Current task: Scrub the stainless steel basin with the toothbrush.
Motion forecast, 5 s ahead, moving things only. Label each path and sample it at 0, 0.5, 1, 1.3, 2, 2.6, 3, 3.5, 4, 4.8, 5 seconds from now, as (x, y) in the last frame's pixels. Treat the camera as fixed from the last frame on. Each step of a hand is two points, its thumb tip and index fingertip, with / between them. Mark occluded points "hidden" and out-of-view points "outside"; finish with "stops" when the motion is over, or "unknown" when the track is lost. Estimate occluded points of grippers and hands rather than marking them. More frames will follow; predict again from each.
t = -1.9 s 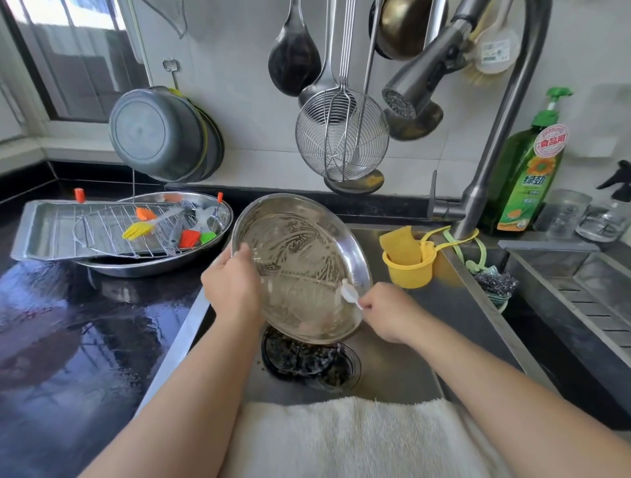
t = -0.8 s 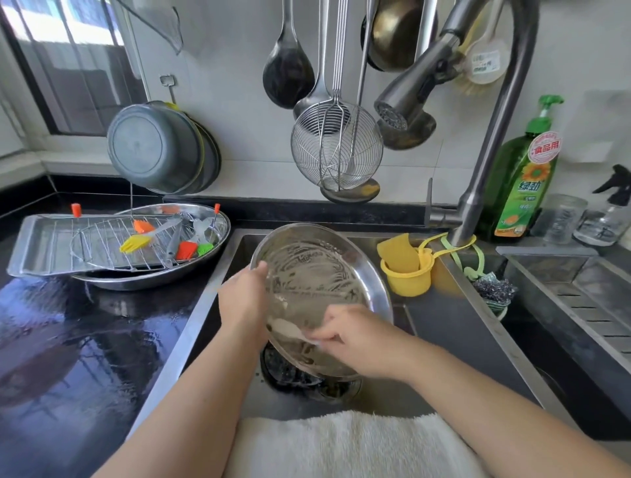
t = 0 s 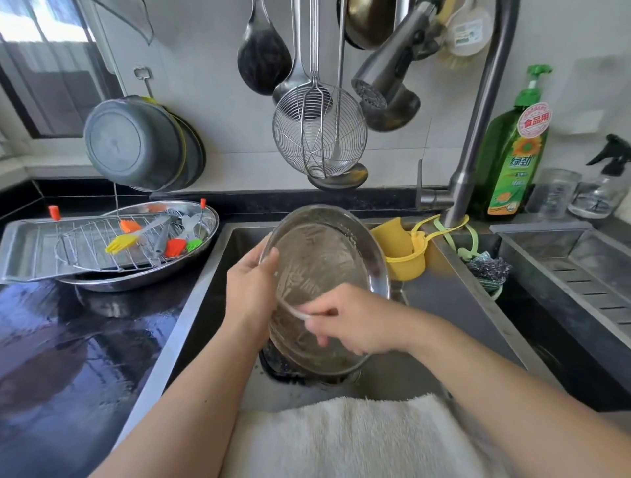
round stainless steel basin: (323, 288) (298, 261) (298, 260) (298, 263) (301, 282) (312, 296) (316, 302) (330, 314) (325, 323) (331, 329) (324, 326)
white toothbrush: (298, 312) (303, 333) (351, 325) (348, 324) (331, 358) (375, 333) (384, 317) (381, 265) (392, 286) (375, 269) (399, 305)
left hand: (274, 254)/(287, 240) (245, 253)/(250, 224) (245, 249)/(247, 217) (245, 250)/(247, 217) (250, 261)/(261, 226) (262, 262)/(269, 230) (266, 261)/(276, 235) (278, 272)/(298, 248) (280, 279)/(306, 254) (289, 290)/(316, 266) (278, 284)/(303, 256)
right hand: (312, 316)/(291, 308) (321, 337)/(302, 346) (366, 326)/(345, 328) (363, 328)/(346, 321) (357, 363)/(340, 359) (397, 326)/(386, 322) (408, 312)/(405, 310) (402, 271)/(402, 280) (410, 286)/(412, 290) (402, 275)/(404, 281) (428, 309)/(429, 307)

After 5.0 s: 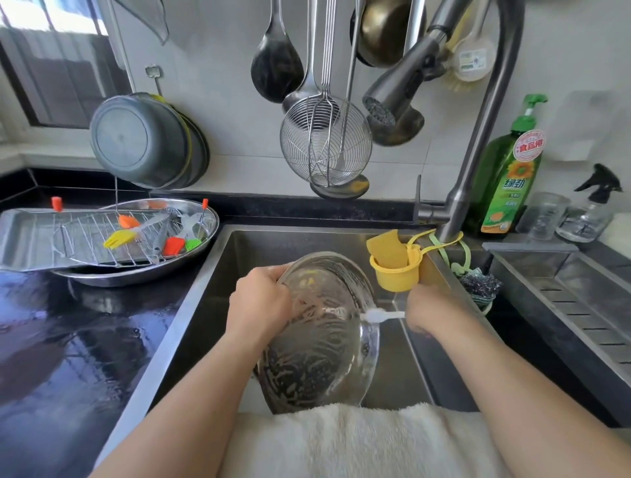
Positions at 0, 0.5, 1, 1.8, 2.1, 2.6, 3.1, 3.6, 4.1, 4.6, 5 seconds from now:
round stainless steel basin: (319, 333) (322, 336) (324, 329) (327, 324) (307, 329) (315, 312) (314, 300) (326, 304) (321, 312) (333, 313) (335, 298)
white toothbrush: (392, 315) (363, 274) (371, 280) (378, 280) (360, 274) (391, 271) (389, 341) (386, 256) (379, 281) (304, 272) (320, 238)
left hand: (276, 289)/(302, 262) (282, 291)/(305, 268) (268, 295)/(292, 268) (271, 291)/(295, 262) (271, 288)/(285, 258) (262, 276)/(283, 237) (256, 278)/(272, 232) (271, 263)/(278, 234) (267, 277)/(280, 246) (272, 293)/(291, 267) (269, 298)/(286, 245)
right hand: (421, 321)/(421, 319) (390, 279)/(393, 290) (383, 290)/(380, 306) (395, 303)/(389, 306) (379, 260)/(392, 277) (419, 274)/(418, 282) (420, 339)/(425, 348) (419, 260)/(417, 267) (414, 285)/(407, 293) (318, 283)/(323, 291) (325, 248)/(325, 256)

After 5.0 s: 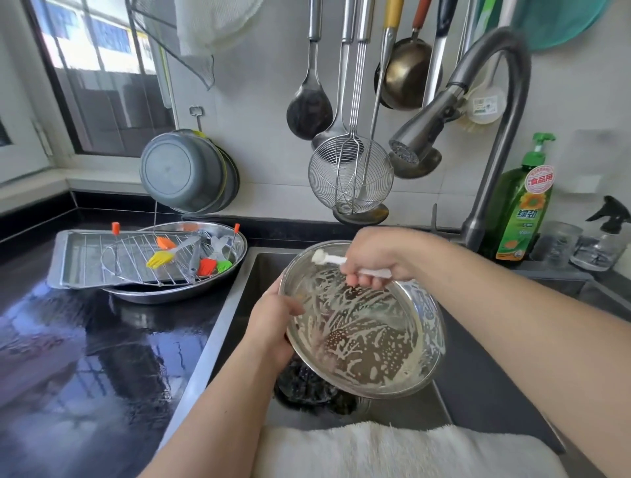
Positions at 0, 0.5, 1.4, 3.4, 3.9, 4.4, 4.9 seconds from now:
round stainless steel basin: (362, 320) (367, 323) (369, 332) (341, 312) (333, 294) (305, 295) (306, 287)
white toothbrush: (347, 263) (322, 249) (328, 269) (363, 391) (332, 372) (351, 373) (343, 366)
left hand: (300, 318)/(315, 268) (304, 324)/(320, 265) (303, 322)/(322, 272) (294, 284)/(304, 256) (282, 292)/(289, 255) (259, 302)/(252, 262) (254, 307)/(246, 269)
right hand: (351, 272)/(352, 280) (329, 242)/(328, 253) (343, 283)/(328, 264) (373, 384)/(368, 386) (347, 376)/(325, 369) (366, 379)/(331, 362) (369, 374)/(340, 358)

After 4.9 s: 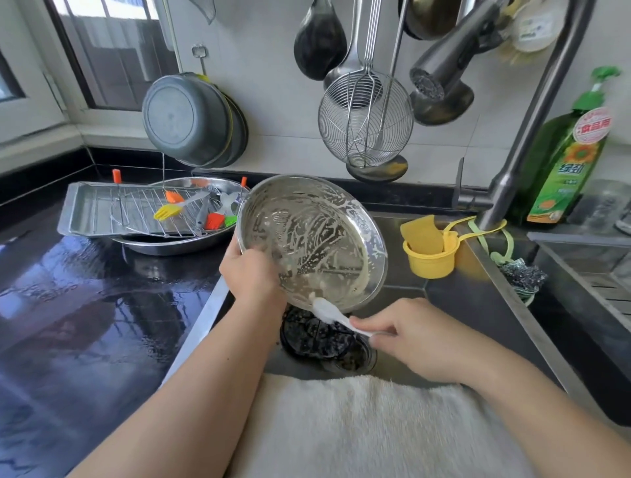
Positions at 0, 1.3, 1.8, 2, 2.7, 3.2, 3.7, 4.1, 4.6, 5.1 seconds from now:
round stainless steel basin: (312, 243) (345, 264) (352, 279) (349, 277) (343, 275) (348, 274) (337, 261) (338, 257) (345, 261) (369, 278)
white toothbrush: (346, 322) (394, 329) (420, 264) (421, 252) (416, 320) (400, 333) (401, 306) (380, 322) (359, 324) (322, 285)
left hand: (257, 261)/(250, 222) (286, 251)/(304, 206) (296, 254)/(319, 211) (292, 253)/(312, 209) (284, 263)/(303, 211) (290, 262)/(310, 212) (278, 265)/(289, 225) (279, 264)/(288, 227) (285, 258)/(293, 237) (300, 244)/(310, 243)
right hand: (372, 331)/(343, 314) (417, 336)/(395, 326) (455, 267)/(431, 259) (466, 268)/(434, 248) (441, 316)/(415, 315) (435, 331)/(414, 330) (426, 318)/(404, 308) (399, 324)/(382, 308) (375, 327)/(359, 316) (329, 295)/(325, 287)

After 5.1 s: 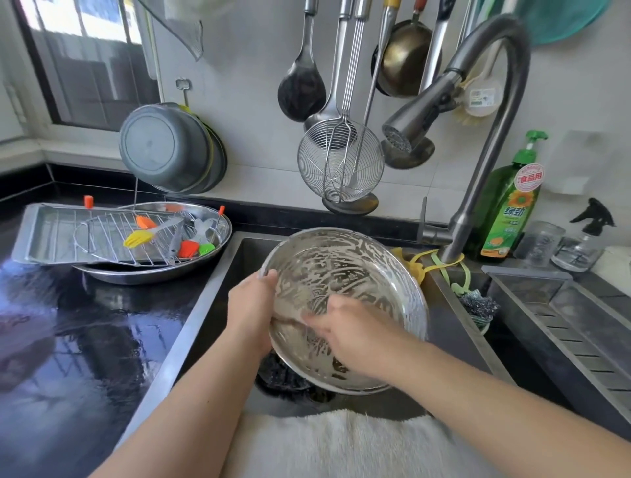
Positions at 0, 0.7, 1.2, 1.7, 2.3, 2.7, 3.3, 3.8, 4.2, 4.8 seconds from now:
round stainless steel basin: (344, 309) (332, 322) (337, 330) (330, 322) (338, 329) (334, 335) (325, 371) (309, 301) (306, 287) (305, 285)
white toothbrush: (299, 316) (387, 284) (373, 278) (365, 263) (339, 257) (296, 287) (297, 346) (311, 358) (327, 371) (383, 337)
left hand: (277, 275)/(287, 274) (274, 291)/(295, 260) (278, 300)/(303, 265) (280, 289)/(301, 254) (288, 293)/(311, 266) (280, 308)/(302, 295) (275, 334)/(300, 322) (251, 297)/(263, 279) (245, 293)/(250, 270) (248, 295)/(250, 265)
right hand: (306, 326)/(301, 318) (419, 286)/(403, 287) (382, 291)/(372, 270) (369, 279)/(364, 261) (352, 273)/(342, 245) (314, 300)/(298, 274) (306, 352)/(282, 335) (335, 359)/(308, 348) (353, 369)/(326, 361) (402, 342)/(378, 327)

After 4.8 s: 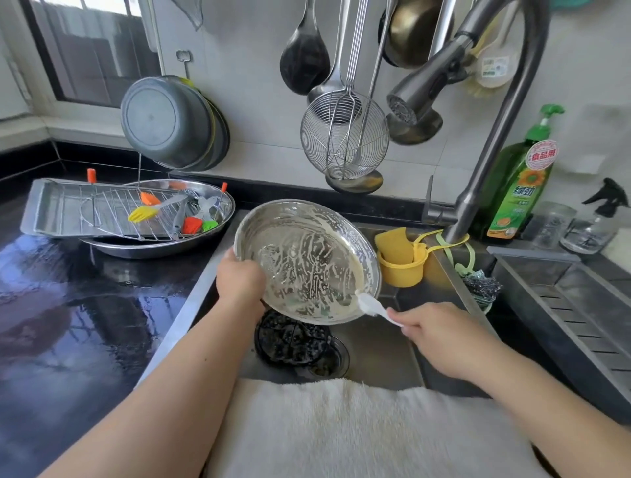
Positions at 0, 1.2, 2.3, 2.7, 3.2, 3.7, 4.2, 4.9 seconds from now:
round stainless steel basin: (308, 262) (343, 294) (348, 336) (358, 345) (338, 315) (310, 289) (319, 293) (305, 299)
white toothbrush: (384, 313) (366, 253) (397, 277) (411, 268) (403, 238) (351, 255) (336, 272) (315, 290)
left hand: (251, 271)/(253, 242) (275, 270)/(295, 253) (305, 302)/(302, 306) (325, 331)/(316, 311) (312, 264)/(311, 286) (307, 275)/(321, 271) (308, 281)/(326, 273) (297, 306)/(310, 267)
right hand: (402, 318)/(379, 304) (384, 267)/(366, 245) (408, 288)/(395, 276) (422, 280)/(410, 279) (419, 254)/(402, 227) (379, 265)/(352, 241) (360, 278)/(336, 256) (334, 299)/(309, 276)

